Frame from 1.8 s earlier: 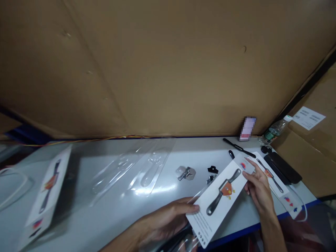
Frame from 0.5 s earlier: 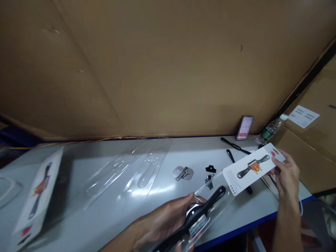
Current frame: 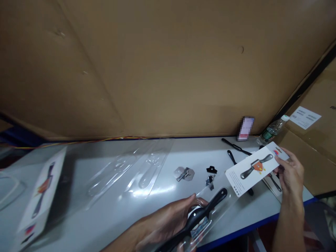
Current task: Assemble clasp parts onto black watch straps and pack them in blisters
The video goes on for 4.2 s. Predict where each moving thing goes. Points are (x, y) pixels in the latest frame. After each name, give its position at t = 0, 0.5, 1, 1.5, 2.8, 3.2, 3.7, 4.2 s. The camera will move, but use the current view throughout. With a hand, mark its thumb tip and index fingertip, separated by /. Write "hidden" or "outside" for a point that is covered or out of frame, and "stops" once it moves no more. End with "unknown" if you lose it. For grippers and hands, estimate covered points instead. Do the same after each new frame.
white printed backing card: (255, 169) (257, 166) (254, 162) (254, 160) (249, 161) (244, 167) (234, 170) (213, 165)
clear blister containing an assembled black strap: (196, 219) (197, 221) (198, 223) (197, 223) (195, 220) (196, 219) (194, 214) (183, 208)
left hand: (198, 193)/(208, 212) (197, 194)/(209, 214) (199, 196)/(212, 216) (200, 197)/(212, 216) (194, 190)/(207, 209) (193, 187)/(208, 208) (193, 183)/(209, 203) (185, 175)/(202, 188)
right hand: (274, 155)/(279, 148) (274, 146)/(277, 138) (271, 139)/(272, 128) (269, 137)/(271, 126) (266, 143)/(270, 135) (260, 149)/(265, 142) (248, 152)/(253, 145) (227, 142)/(232, 135)

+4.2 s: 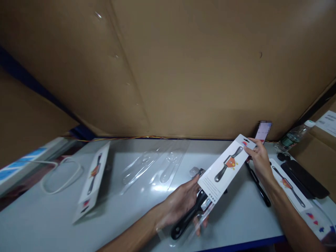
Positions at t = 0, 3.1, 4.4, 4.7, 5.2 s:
white printed backing card: (227, 168) (214, 175) (215, 175) (220, 171) (222, 170)
clear blister containing an assembled black strap: (198, 206) (182, 213) (183, 214) (187, 209) (191, 209)
left hand: (201, 174)/(217, 190) (200, 170)/(214, 180) (204, 178)/(207, 192) (205, 177)/(206, 195) (203, 173)/(221, 188)
right hand: (243, 146)/(247, 140) (232, 151)/(230, 147) (233, 149)/(233, 145) (236, 147)/(236, 143) (235, 147)/(235, 144)

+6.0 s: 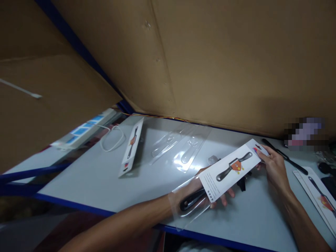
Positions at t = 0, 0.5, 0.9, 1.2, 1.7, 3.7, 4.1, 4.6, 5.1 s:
white printed backing card: (233, 169) (229, 172) (221, 177) (215, 180) (212, 182) (156, 138) (152, 133) (159, 138) (159, 138)
clear blister containing an assembled black strap: (195, 197) (191, 199) (184, 203) (177, 203) (213, 181) (155, 136) hidden hidden hidden
empty clear plastic blister: (167, 143) (167, 143) (167, 143) (167, 143) (167, 143) hidden hidden hidden (186, 145)
left hand: (217, 169)/(236, 180) (216, 169)/(237, 182) (214, 165)/(234, 180) (214, 164)/(234, 179) (214, 164)/(234, 179) (160, 129)/(159, 127) (179, 136)/(174, 127) (182, 133)/(177, 127) (192, 131)/(195, 133)
right hand: (254, 149)/(254, 145) (251, 151)/(250, 147) (245, 154)/(244, 150) (243, 156)/(241, 151) (241, 157)/(239, 154) (258, 155)/(251, 159) (266, 153)/(258, 158) (297, 147)/(284, 148) (295, 151)/(291, 155)

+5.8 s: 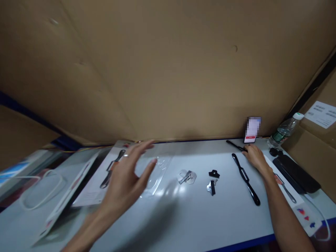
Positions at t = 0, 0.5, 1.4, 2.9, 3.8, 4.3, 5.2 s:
black strap body: (242, 149) (216, 149) (151, 159) (163, 170) (176, 197) (178, 198) (182, 196)
flat silver metal plate: hidden hidden (183, 176) (192, 178) (193, 183) (198, 171) (192, 192)
left hand: (156, 160)/(156, 143) (182, 163)/(191, 168) (165, 157)/(168, 160) (184, 177)/(183, 185) (190, 201)/(183, 208) (190, 203)/(182, 210) (188, 205)/(178, 209)
right hand: (243, 151)/(244, 151) (225, 152)/(223, 153) (182, 182)/(178, 178) (191, 173)/(198, 176) (194, 176)/(190, 177) (198, 170)/(197, 171) (191, 188)/(187, 189)

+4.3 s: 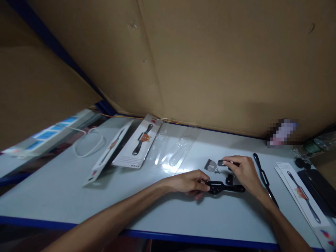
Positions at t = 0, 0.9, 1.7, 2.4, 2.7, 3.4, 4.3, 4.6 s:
black strap body: (216, 187) (217, 187) (214, 184) (205, 157) (207, 162) (211, 167) (210, 166) (209, 164)
flat silver metal plate: (222, 163) (214, 181) (213, 187) (205, 160) (208, 165) (211, 171) (212, 173) (211, 170)
small black clasp cap: (230, 183) (230, 183) (230, 183) (229, 182) (230, 180) (216, 171) (212, 170) (211, 168)
left hand: (213, 191)/(204, 195) (213, 193)/(201, 194) (212, 190)/(203, 193) (206, 162)/(203, 168) (209, 167)/(206, 173) (210, 164)/(206, 177) (211, 172)/(209, 176) (211, 171)/(208, 175)
right hand: (223, 162)/(220, 162) (214, 178)/(210, 177) (227, 159)/(222, 159) (236, 184)/(232, 180) (233, 186)/(230, 181) (223, 170)/(219, 174) (235, 156)/(231, 159) (245, 167)/(243, 168)

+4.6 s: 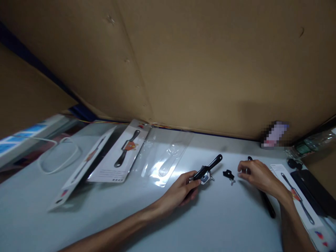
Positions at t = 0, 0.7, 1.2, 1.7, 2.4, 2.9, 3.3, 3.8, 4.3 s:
small silver screw: (233, 183) (221, 183) (212, 184) hidden hidden hidden (212, 179) (207, 179) hidden
left hand: (205, 180)/(202, 184) (205, 180)/(201, 184) (206, 182)/(203, 186) (206, 179)/(203, 185) (200, 174)/(198, 190) (200, 171)/(198, 187) (206, 182)/(204, 185) stops
right hand: (240, 172)/(239, 173) (234, 180)/(227, 181) (215, 189)/(209, 195) (213, 191)/(202, 194) (214, 185)/(200, 183) (214, 185)/(199, 184) (215, 179)/(209, 180) (210, 178)/(205, 179) (207, 183)/(198, 187)

